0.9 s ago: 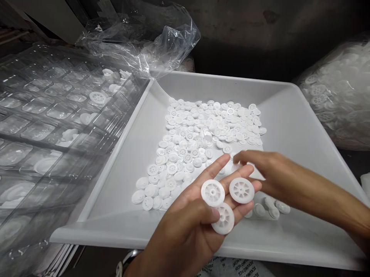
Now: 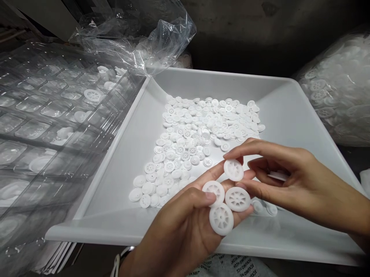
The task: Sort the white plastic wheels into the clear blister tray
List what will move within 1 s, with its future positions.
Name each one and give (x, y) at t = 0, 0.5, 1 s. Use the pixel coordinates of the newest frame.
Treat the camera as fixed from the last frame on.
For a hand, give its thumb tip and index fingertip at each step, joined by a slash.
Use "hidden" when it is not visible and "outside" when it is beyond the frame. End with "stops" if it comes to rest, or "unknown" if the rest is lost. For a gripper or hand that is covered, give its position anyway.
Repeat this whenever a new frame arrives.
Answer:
bunch of white plastic wheels: (224, 204) (220, 198) (220, 196)
white plastic wheel: (234, 170) (227, 168) (226, 167)
left hand: (228, 187)/(238, 156) (222, 183)/(241, 153) (218, 180)/(239, 152)
right hand: (234, 179)/(224, 164) (238, 187)/(236, 158) (228, 194)/(229, 157)

